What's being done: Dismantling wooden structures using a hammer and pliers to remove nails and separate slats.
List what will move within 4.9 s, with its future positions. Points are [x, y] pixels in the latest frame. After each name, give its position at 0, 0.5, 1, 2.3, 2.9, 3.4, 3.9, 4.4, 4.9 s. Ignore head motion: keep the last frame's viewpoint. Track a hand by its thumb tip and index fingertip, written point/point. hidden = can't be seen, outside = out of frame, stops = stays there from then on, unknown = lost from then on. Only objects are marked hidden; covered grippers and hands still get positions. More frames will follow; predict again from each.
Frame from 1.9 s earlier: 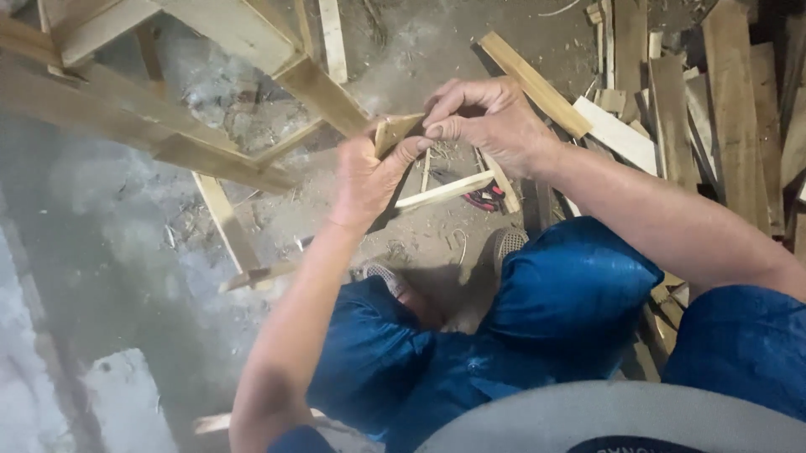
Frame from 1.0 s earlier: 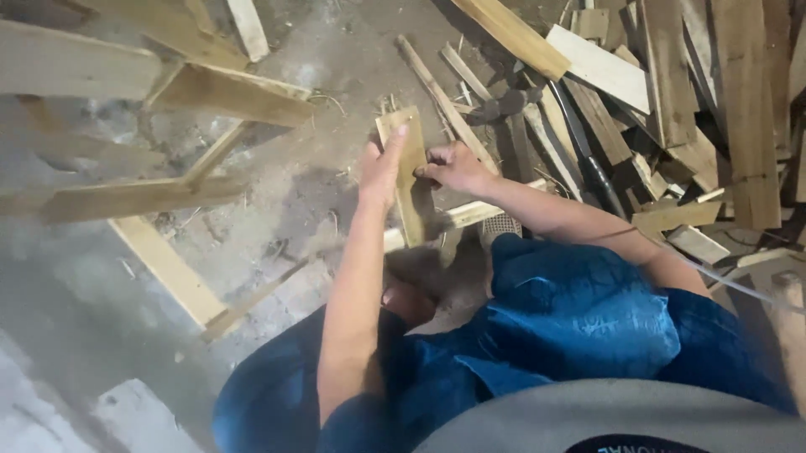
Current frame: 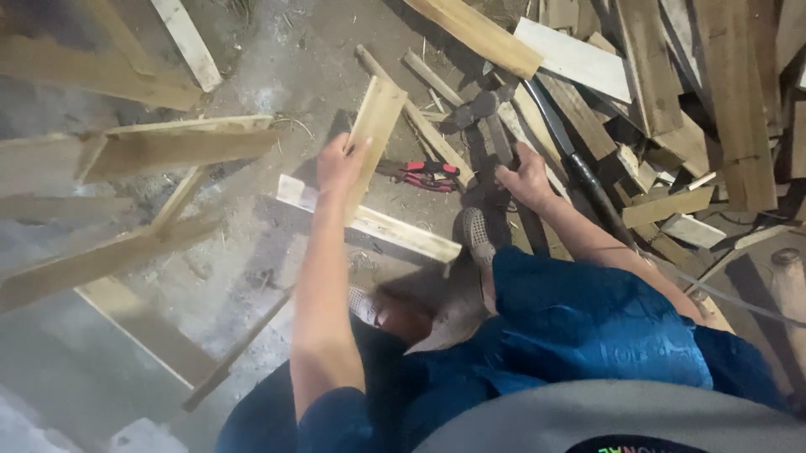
T-shaped pair of nailed wooden slats: [364, 154] [385, 162] [373, 165] [370, 177] [369, 172] [368, 175] [367, 177] [383, 156] [368, 180]
hammer with wooden handle: [496, 133] [476, 123] [470, 124] [457, 134] [462, 135] [464, 131] [440, 127] [486, 126] [482, 136]
left hand: [371, 143]/[358, 145] [391, 150]/[385, 154] [418, 137]/[411, 117] [417, 120]/[418, 120] [414, 144]/[397, 108] [411, 145]/[395, 109] [412, 145]/[400, 116] [410, 157]/[384, 120] [387, 188]/[361, 159]
right hand: [499, 171]/[507, 159] [483, 163]/[491, 138] [479, 162]/[489, 140] [473, 163]/[469, 139] [475, 164]/[475, 139] [474, 158]/[470, 141] [459, 157]/[456, 138] [482, 162]/[493, 143] [479, 176]/[493, 145]

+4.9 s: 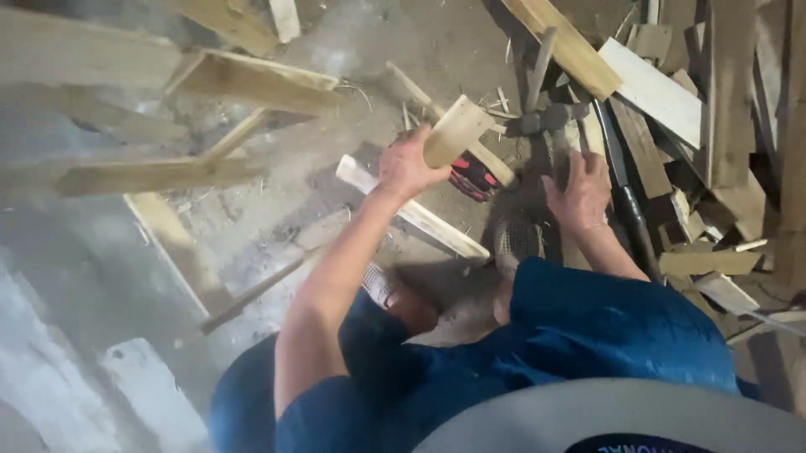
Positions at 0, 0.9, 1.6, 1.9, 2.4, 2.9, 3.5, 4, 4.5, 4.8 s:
T-shaped pair of nailed wooden slats: [435, 157] [353, 201] [311, 170] [301, 167] [297, 172] [269, 158] [300, 180] [328, 182] [336, 180] [341, 182]
hammer with wooden handle: [558, 141] [514, 150] stops
small wood splinter: hidden hidden hidden hidden hidden hidden hidden [245, 89] [225, 78] [221, 90]
left hand: [451, 169]/[432, 136] [351, 151]/[327, 128] [209, 112]/[116, 98] [207, 118]/[124, 103] [199, 114]/[114, 109] [192, 120]/[120, 101] [195, 94]/[207, 107] [239, 101]/[245, 101] [243, 111]/[248, 100] [247, 132]/[244, 112]
right hand: [544, 181]/[568, 152] [343, 228]/[344, 175] [292, 186]/[312, 144] [284, 183]/[306, 141] [278, 192]/[298, 143] [254, 180]/[268, 134] [296, 203]/[284, 153] [331, 212]/[309, 178] [341, 213]/[320, 163] [344, 208]/[329, 160]

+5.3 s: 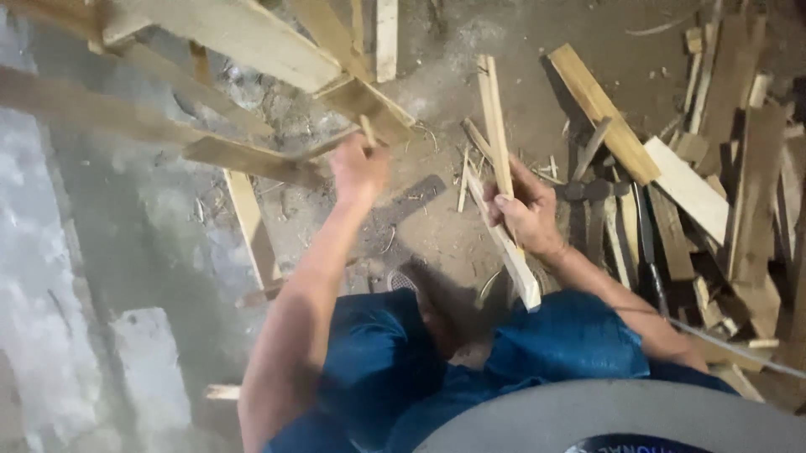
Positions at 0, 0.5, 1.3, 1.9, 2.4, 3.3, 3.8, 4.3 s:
T-shaped pair of nailed wooden slats: [502, 182] [488, 179] [478, 183] [461, 180] [462, 178] [460, 176] [420, 159] [417, 159]
left hand: [386, 153]/[381, 147] [436, 95]/[421, 77] [434, 92]/[436, 96] [407, 87]/[417, 87] [403, 87]/[408, 88] [384, 88]/[378, 90] [369, 109]/[293, 96] [387, 115]/[327, 100]
right hand: [494, 195]/[500, 150] [494, 201]/[479, 156] [482, 204]/[471, 159] [453, 205]/[458, 154] [458, 204]/[461, 157] [456, 188]/[450, 144] [423, 177]/[417, 139] [420, 176]/[415, 140]

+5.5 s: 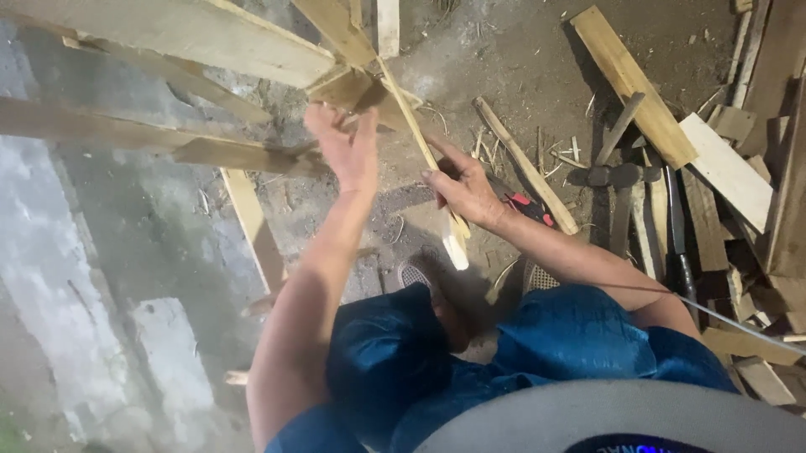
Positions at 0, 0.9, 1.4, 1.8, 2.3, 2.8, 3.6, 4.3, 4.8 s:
left hand: [375, 104]/[324, 89] [399, 100]/[316, 96] [402, 102]/[315, 100] [411, 87]/[318, 90] [400, 96]/[328, 81] [404, 99]/[314, 93] [410, 96]/[320, 97] [409, 95]/[351, 105] [398, 93]/[374, 111]
right hand: [427, 173]/[424, 134] [425, 171]/[421, 134] [425, 170]/[421, 133] [424, 173]/[422, 134] [422, 177]/[416, 132] [419, 177]/[417, 134] [423, 175]/[420, 132] [422, 175]/[418, 138] [418, 193]/[416, 140]

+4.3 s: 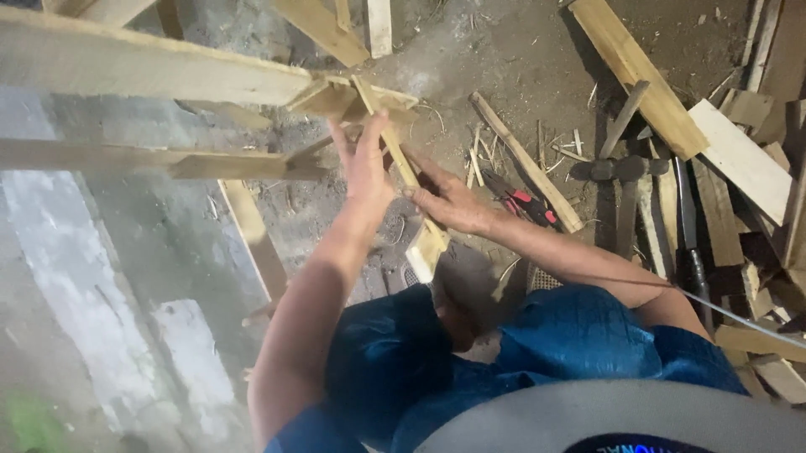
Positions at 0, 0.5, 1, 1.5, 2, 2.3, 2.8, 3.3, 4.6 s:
T-shaped pair of nailed wooden slats: [403, 170] [396, 175] [402, 180] [395, 177] [394, 178] [395, 180] [391, 178] [411, 196] [403, 225]
left hand: [387, 110]/[333, 118] [375, 109]/[359, 122] [368, 116]/[400, 138] [364, 117]/[387, 133] [367, 117]/[379, 134] [370, 118]/[380, 131] [376, 124]/[370, 122] [362, 198]/[343, 159] [295, 232]/[303, 224]
right hand: [406, 190]/[403, 150] [402, 209]/[398, 154] [500, 171]/[512, 132] [501, 162]/[507, 133] [429, 199]/[423, 177] [408, 209]/[399, 177] [388, 218]/[400, 174] [400, 222]/[413, 170] [406, 254]/[410, 204]

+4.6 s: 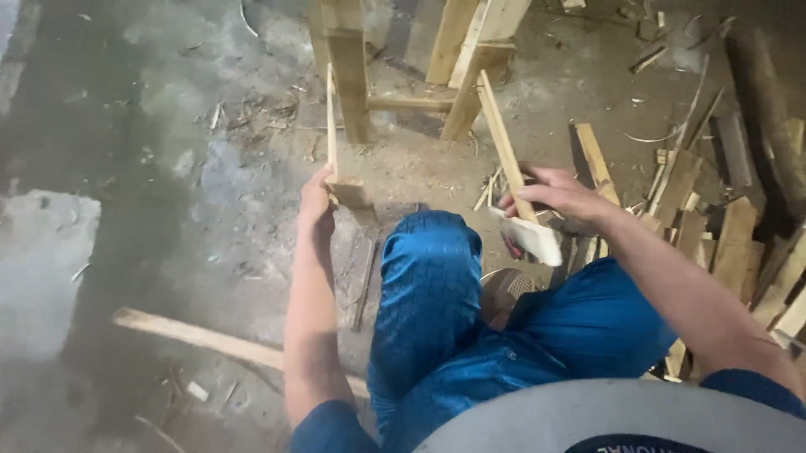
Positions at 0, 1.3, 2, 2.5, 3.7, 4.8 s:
T-shaped pair of nailed wooden slats: [513, 176] [506, 167] [517, 160] [517, 158] [514, 163] [511, 162]
left hand: [331, 168]/[335, 168] [510, 110]/[481, 47] [516, 87]/[480, 39] [519, 87]/[480, 40] [511, 92]/[472, 45] [510, 94]/[458, 43]
right hand: [523, 191]/[510, 169] [511, 178]/[500, 170] [523, 175]/[511, 161] [521, 174]/[515, 156] [515, 177]/[513, 164] [509, 182]/[508, 163]

